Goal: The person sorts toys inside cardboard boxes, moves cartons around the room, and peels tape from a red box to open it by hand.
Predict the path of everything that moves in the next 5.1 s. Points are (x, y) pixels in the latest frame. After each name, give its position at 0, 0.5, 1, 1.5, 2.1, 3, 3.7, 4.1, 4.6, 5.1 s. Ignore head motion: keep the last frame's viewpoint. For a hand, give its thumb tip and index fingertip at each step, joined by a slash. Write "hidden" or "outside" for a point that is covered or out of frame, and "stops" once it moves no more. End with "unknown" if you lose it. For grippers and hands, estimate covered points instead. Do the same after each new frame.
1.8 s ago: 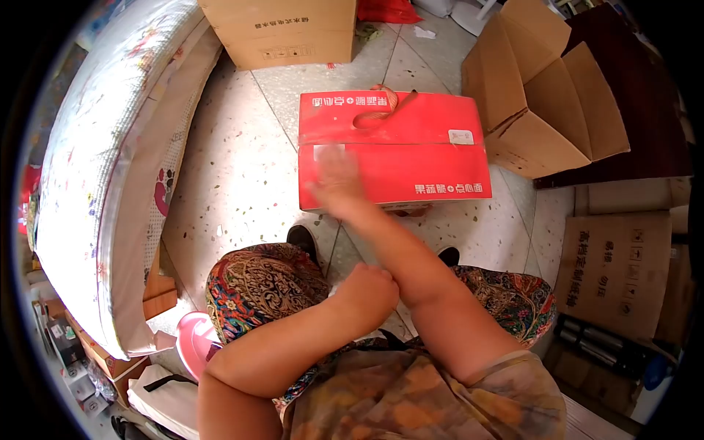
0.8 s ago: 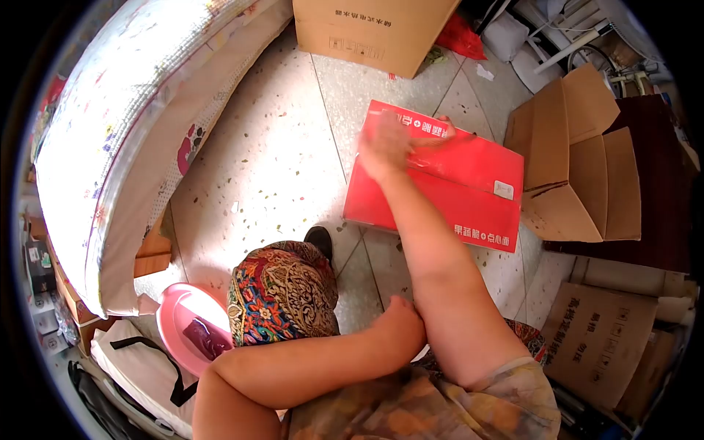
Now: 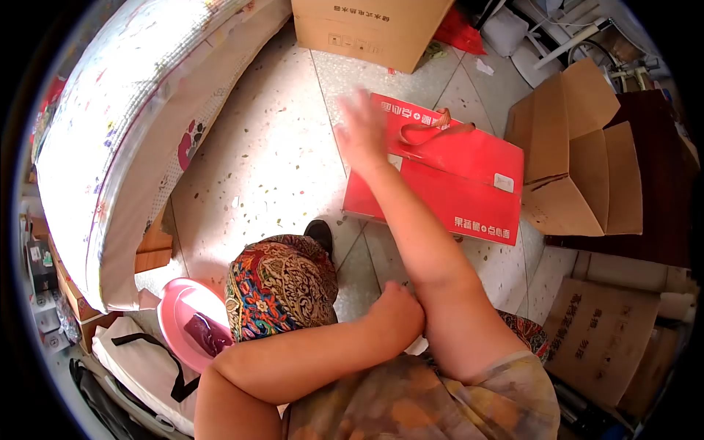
red cardboard gift box with ribbon handles: (436, 168) (436, 168) (436, 168) (440, 180) (397, 185) (390, 183) stops
left hand: (398, 329)/(401, 318) (409, 333)/(414, 313) (412, 331)/(412, 310) (415, 318)/(421, 296) (400, 280)/(392, 270) (387, 269)/(379, 262) stops
right hand: (340, 133)/(343, 108) (386, 207)/(391, 179) (531, 241)/(534, 243) (523, 239)/(506, 230) (445, 276)/(432, 280) (446, 259)/(450, 253) (445, 259)/(446, 255) stops

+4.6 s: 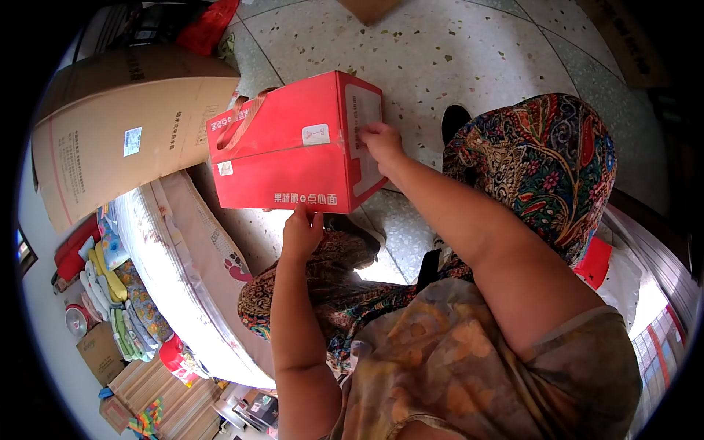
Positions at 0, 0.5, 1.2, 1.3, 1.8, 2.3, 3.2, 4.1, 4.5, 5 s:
red cardboard gift box with ribbon handles: (300, 145) (300, 145) (295, 147) (294, 147) (292, 149) (288, 154) (289, 152) (292, 150) (293, 148) (297, 147)
left hand: (320, 213)/(310, 216) (319, 213)/(310, 216) (319, 213)/(310, 215) (319, 213)/(310, 215) (318, 213)/(310, 215) (317, 213)/(309, 214) (318, 213)/(309, 214) (317, 212)/(310, 215) (318, 213)/(311, 218) (344, 204)/(331, 205)
right hand: (358, 132)/(358, 131) (358, 134)/(357, 135) (350, 133)/(351, 127) (350, 132)/(351, 127) (348, 134)/(347, 129) (348, 138)/(348, 129) (352, 145)/(354, 137) (361, 145)/(363, 141) (357, 146)/(356, 145) (354, 142)/(353, 139)

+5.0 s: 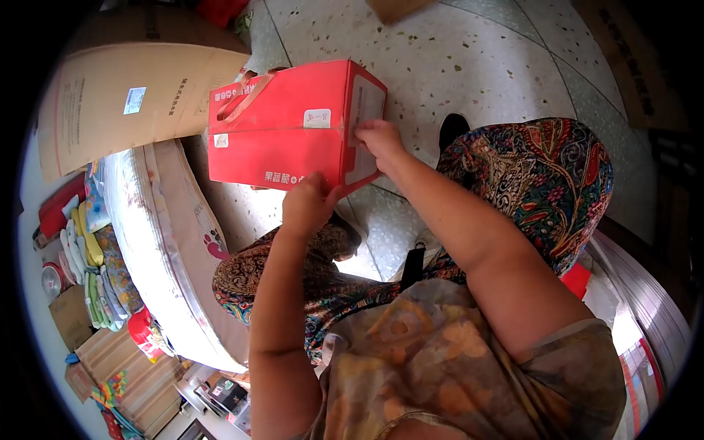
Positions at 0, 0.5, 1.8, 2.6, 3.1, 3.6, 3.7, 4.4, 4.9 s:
red cardboard gift box with ribbon handles: (297, 128) (295, 125) (282, 133) (282, 132) (280, 132) (280, 132) (279, 132) (271, 135) (259, 140)
left hand: (336, 190)/(323, 189) (347, 175)/(323, 168) (348, 163)/(304, 131) (348, 174)/(303, 145) (347, 173)/(304, 145) (347, 174)/(304, 144) (348, 174)/(305, 144) (348, 177)/(304, 146) (340, 177)/(297, 151)
right hand: (355, 132)/(355, 128) (358, 126)/(361, 114) (359, 123)/(359, 117) (359, 122)/(361, 115) (363, 125)/(365, 119) (358, 123)/(361, 119) (358, 125)/(362, 120) (351, 122)/(351, 117) (338, 127)/(348, 108)

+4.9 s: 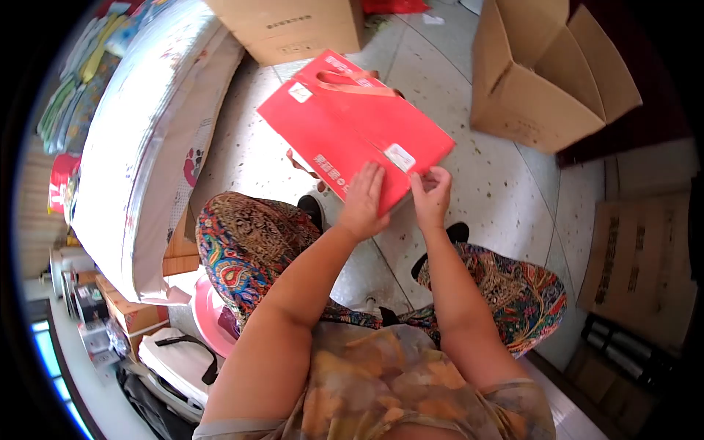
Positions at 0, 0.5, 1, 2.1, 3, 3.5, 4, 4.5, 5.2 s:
red cardboard gift box with ribbon handles: (354, 130) (346, 129) (351, 133) (375, 160) (378, 159) (373, 162) (376, 156) (371, 155) (379, 154)
left hand: (386, 211)/(378, 167) (282, 125)/(261, 124) (264, 162)/(274, 168) (359, 223)/(362, 224) (360, 243)/(359, 233) (334, 194)/(331, 189) (338, 192)/(335, 187) stops
right hand: (414, 176)/(430, 171) (381, 195)/(428, 173) (441, 158)/(449, 127) (407, 177)/(413, 147) (404, 188)/(407, 164) stops

